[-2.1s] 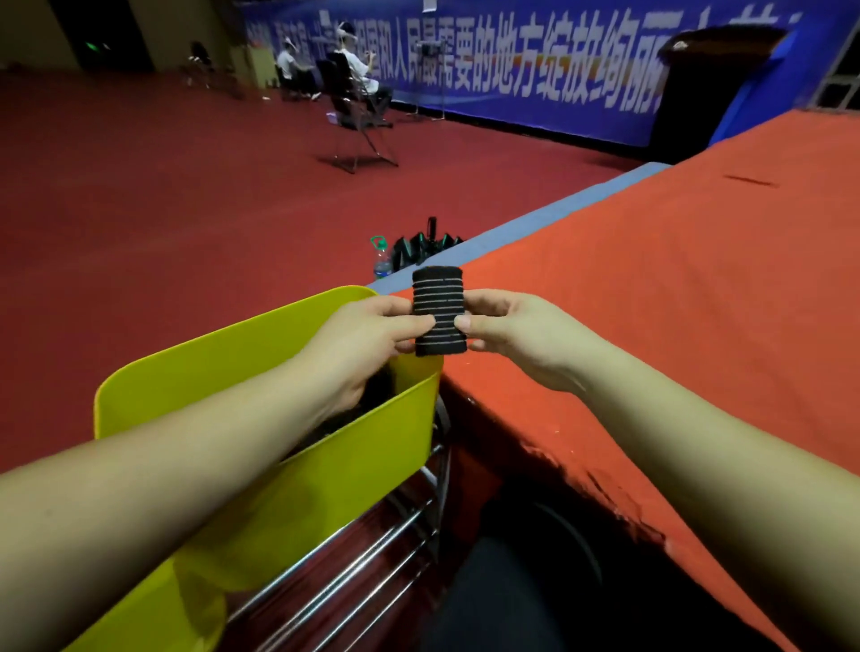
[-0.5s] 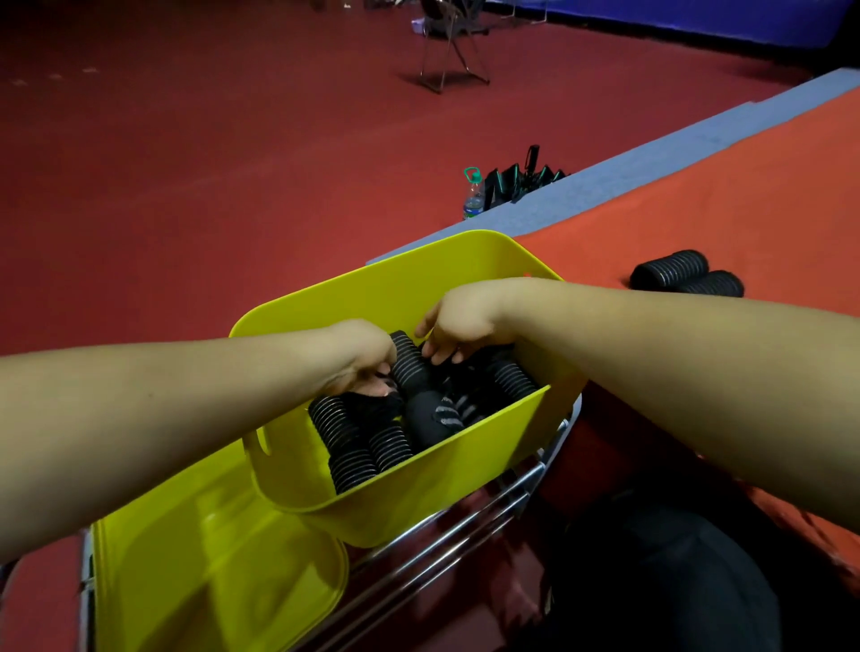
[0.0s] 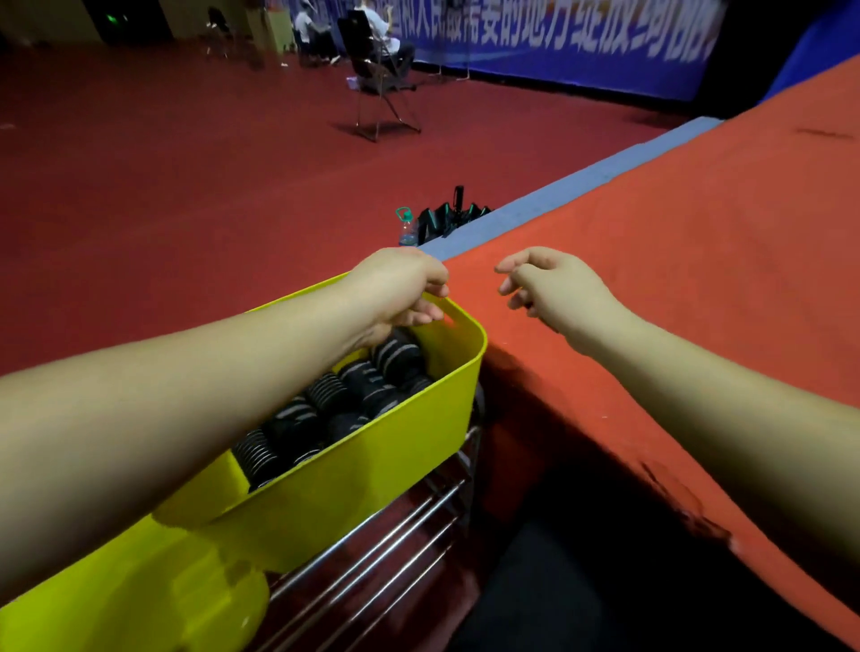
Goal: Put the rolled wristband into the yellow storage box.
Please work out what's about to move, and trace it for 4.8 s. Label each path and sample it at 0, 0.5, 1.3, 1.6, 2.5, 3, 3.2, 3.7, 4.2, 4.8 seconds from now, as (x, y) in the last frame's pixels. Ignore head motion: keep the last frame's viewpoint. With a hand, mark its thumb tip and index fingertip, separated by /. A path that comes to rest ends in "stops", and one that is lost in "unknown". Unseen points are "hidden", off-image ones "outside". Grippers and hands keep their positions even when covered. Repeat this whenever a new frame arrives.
rolled black striped wristband: (581, 301) (581, 301) (598, 306) (607, 308) (526, 265) (328, 307) (318, 333) (319, 357) (289, 351) (289, 351)
left hand: (440, 280)/(443, 279) (573, 283)/(588, 286) (594, 313)/(580, 312) (605, 323)/(588, 314) (498, 293)/(505, 268) (359, 323)/(356, 314) (350, 350)/(351, 353) (342, 366)/(341, 384) (339, 347)/(338, 359) (518, 263)/(527, 270)
right hand: (522, 276)/(498, 274) (644, 330)/(627, 324) (596, 319)/(595, 315) (605, 320)/(599, 314) (521, 270)/(504, 253) (362, 302)/(363, 306) (353, 329)/(359, 332) (354, 351)/(376, 354) (374, 320)/(378, 331) (593, 295)/(580, 306)

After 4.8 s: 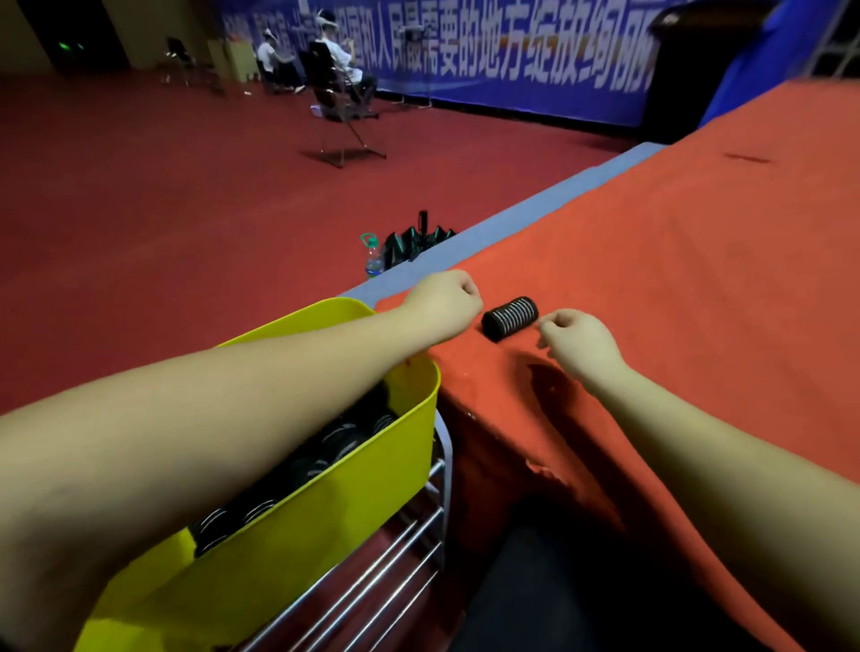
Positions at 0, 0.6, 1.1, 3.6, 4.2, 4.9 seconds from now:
left hand: (470, 297)/(479, 303) (501, 303)/(498, 303) (511, 308)/(507, 314) (350, 418)/(352, 432) (0, 635)/outside outside
right hand: (545, 324)/(534, 335) (520, 332)/(517, 329) (523, 335)/(514, 324) (373, 394)/(372, 410) (152, 577)/(116, 578) outside

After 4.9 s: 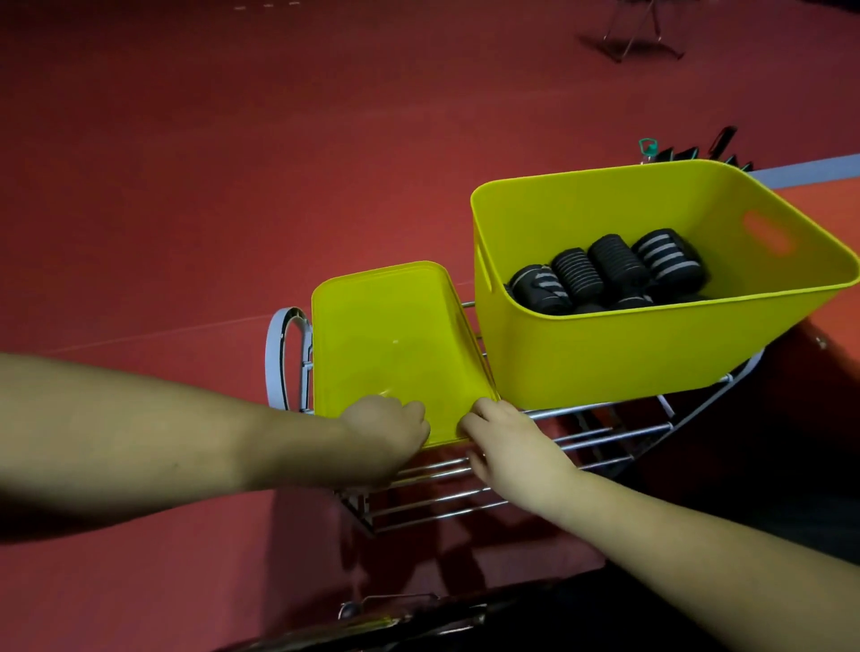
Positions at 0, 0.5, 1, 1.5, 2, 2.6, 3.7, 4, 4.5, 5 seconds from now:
yellow plastic box lid: (394, 352) (469, 301) (566, 143) (640, 180) (646, 232) (646, 243) (661, 251) (664, 248) stops
left hand: (384, 444)/(403, 427) (415, 274)/(427, 257) outside (481, 125)/(488, 133) (495, 188)/(496, 194) (485, 187)/(494, 169) (496, 200)/(498, 172) (496, 207)/(496, 184) (511, 258)/(497, 240) (524, 242)/(500, 225)
right hand: (475, 468)/(473, 446) (475, 348)/(486, 350) (743, 114)/(727, 137) (832, 149)/(797, 167) (821, 214)/(802, 185) (817, 231)/(799, 206) (830, 268)/(821, 225) (829, 271)/(814, 236) (813, 265)/(808, 235) (841, 244)/(812, 210)

